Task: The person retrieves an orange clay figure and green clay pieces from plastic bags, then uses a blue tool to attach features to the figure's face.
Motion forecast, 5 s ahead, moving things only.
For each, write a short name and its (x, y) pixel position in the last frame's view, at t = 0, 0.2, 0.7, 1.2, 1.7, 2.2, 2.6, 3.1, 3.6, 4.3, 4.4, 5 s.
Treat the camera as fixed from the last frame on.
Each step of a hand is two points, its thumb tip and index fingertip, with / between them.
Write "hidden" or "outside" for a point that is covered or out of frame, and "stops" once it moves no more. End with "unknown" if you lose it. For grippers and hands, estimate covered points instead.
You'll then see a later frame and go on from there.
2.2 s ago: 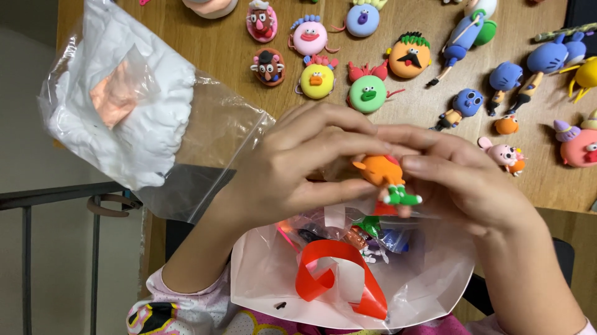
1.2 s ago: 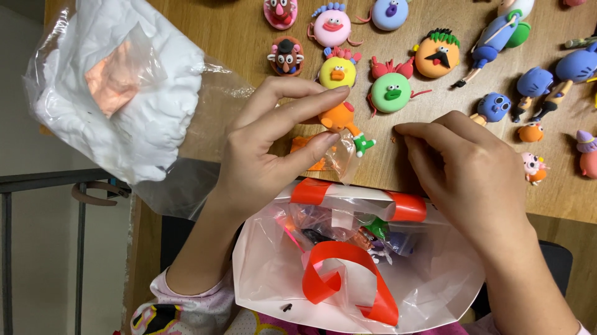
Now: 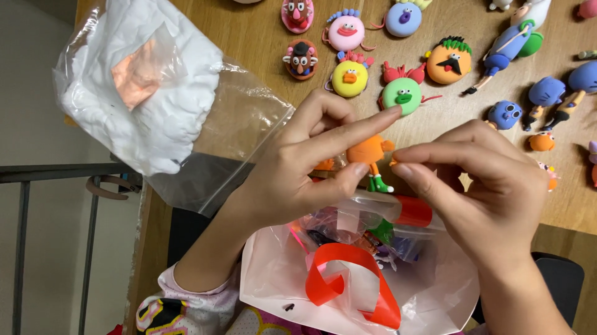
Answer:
orange clay fish figure with green shoes: (370, 157) (371, 157) (379, 159) (381, 156) (383, 157) (386, 158) (386, 157) (388, 158) (386, 178) (403, 152) (400, 153) (398, 113)
tiny orange clay piece: (393, 164) (389, 168) (394, 165) (400, 163) (401, 162) (406, 159) hidden hidden hidden hidden hidden hidden
left hand: (362, 162)/(387, 112) (363, 168)/(368, 127) (368, 166)/(374, 133) (355, 145)/(379, 127) (367, 161)/(384, 129) (372, 163)/(387, 129) (372, 164)/(387, 131) (372, 163)/(386, 130) (371, 171)/(381, 158) (376, 156)/(377, 143) (378, 157)/(375, 138) (373, 132)/(379, 92)
right hand: (397, 159)/(405, 152) (393, 165)/(405, 158) (397, 163)/(410, 155) (404, 156)/(412, 149) (408, 156)/(415, 150) (409, 154)/(419, 147) (408, 150)/(419, 148) (410, 158)/(425, 149) (407, 179)/(381, 167) (414, 155)/(404, 136) (411, 156)/(401, 133) (442, 160)/(441, 157)

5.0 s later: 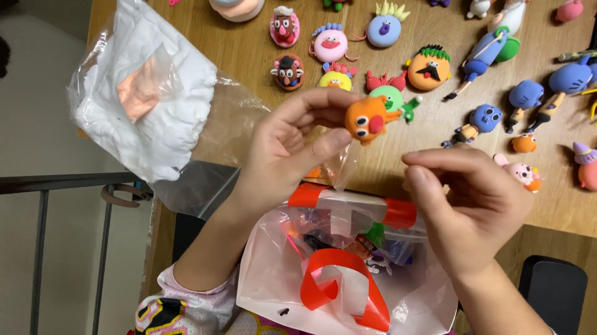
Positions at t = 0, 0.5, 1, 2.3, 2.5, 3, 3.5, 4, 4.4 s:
orange clay fish figure with green shoes: (371, 119) (385, 135) (387, 142) (389, 146) (389, 148) stops
tiny orange clay piece: hidden (400, 144) (406, 146) (407, 150) stops
left hand: (348, 137)/(354, 100) (359, 151)/(371, 110) (367, 166)/(368, 124) (370, 171)/(366, 131) (371, 171)/(367, 132) (371, 174)/(365, 135) (374, 176)/(372, 131) (375, 175)/(376, 140) (371, 175)/(373, 131)
right hand: (420, 163)/(420, 159) (406, 150)/(408, 148) (410, 149)/(412, 146) (418, 151)/(416, 151) (417, 151)/(416, 152) (416, 151)/(415, 153) (414, 152)/(418, 155) (414, 154)/(418, 158) (428, 151)/(421, 151)

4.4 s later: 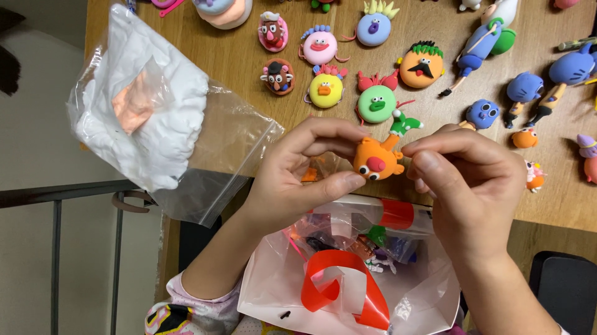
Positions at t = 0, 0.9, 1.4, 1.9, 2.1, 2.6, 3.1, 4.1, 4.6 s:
orange clay fish figure with green shoes: (380, 155) (379, 152) (377, 153) (371, 150) (363, 152) (375, 193) (402, 151) (393, 157) (390, 161)
left hand: (360, 180)/(360, 135) (356, 168)/(370, 130) (356, 168)/(371, 130) (346, 160)/(366, 124) (331, 154)/(364, 124) (354, 179)/(388, 165) (350, 157)/(351, 140) (358, 162)/(347, 152) (361, 166)/(349, 150)
right hand: (419, 153)/(413, 153) (404, 158)/(406, 161) (400, 162)/(403, 163) (441, 154)/(427, 162) (470, 155)/(460, 152) (410, 170)/(400, 146) (428, 147)/(411, 119) (421, 153)/(402, 129) (415, 157)/(397, 133)

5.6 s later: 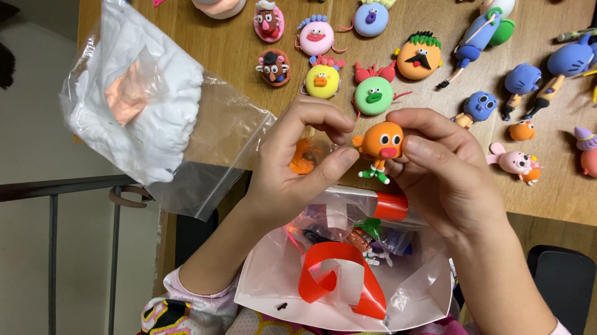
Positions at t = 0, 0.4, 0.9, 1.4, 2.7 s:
orange clay fish figure with green shoes: (381, 147) (370, 151) (374, 151) (374, 148) outside
left hand: (350, 151)/(347, 128) (349, 151)/(355, 126) (346, 157)/(353, 127) (353, 156)/(357, 128) (296, 156)/(304, 133)
right hand: (407, 145)/(392, 120) (391, 149)/(387, 127) (398, 139)/(388, 131) (399, 137)/(392, 128) outside

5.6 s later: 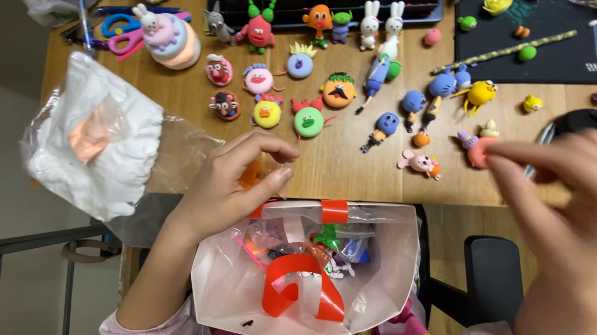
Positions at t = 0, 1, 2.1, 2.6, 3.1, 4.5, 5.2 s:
blue clay cat figure with big eyes: (383, 128) (380, 126) (432, 23) (430, 20) (431, 18) (405, 16) (405, 16)
pink clay rabbit in orange dress: (421, 163) (421, 163) (421, 163) (421, 163) (421, 163) (420, 160) (297, 70)
left hand: (287, 171)/(291, 158) (296, 182)/(302, 171) (280, 184)/(288, 172) (283, 186)/(290, 171) (284, 186)/(292, 174) (294, 173)/(300, 162) (277, 119)/(265, 64)
right hand: (492, 156)/(486, 147) (390, 131)/(396, 108) (447, 22)/(440, 3) (444, 23)/(440, 1) (445, 16)/outside (421, 172)/(427, 149) (296, 83)/(311, 56)

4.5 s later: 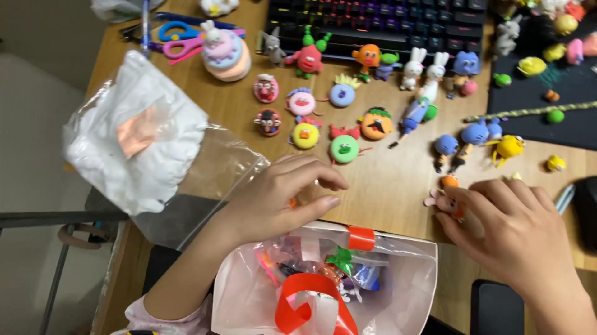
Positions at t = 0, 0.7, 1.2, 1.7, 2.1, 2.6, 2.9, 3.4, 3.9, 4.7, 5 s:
pink clay rabbit in orange dress: (446, 202) (363, 111) (339, 97) (344, 113) (343, 122) (341, 128) (340, 109) (326, 66) (325, 70) (326, 60) (326, 58)
left hand: (335, 199)/(341, 189) (335, 151)/(331, 101) (324, 123)/(316, 79) (329, 125)/(322, 85) (329, 130)/(323, 87) (322, 134)/(324, 94) (300, 118)/(296, 82) (270, 130)/(274, 108) (269, 127)/(276, 114) (273, 127)/(282, 116) (273, 127)/(281, 118)
right hand: (444, 212)/(452, 192) (355, 121)/(373, 100) (335, 103)/(352, 91) (342, 127)/(352, 105) (379, 95)/(366, 78) (355, 116)/(345, 120) (354, 104)/(344, 109) (320, 68)/(334, 65) (327, 56)/(331, 62) (325, 59)/(345, 48) (328, 55)/(352, 64)

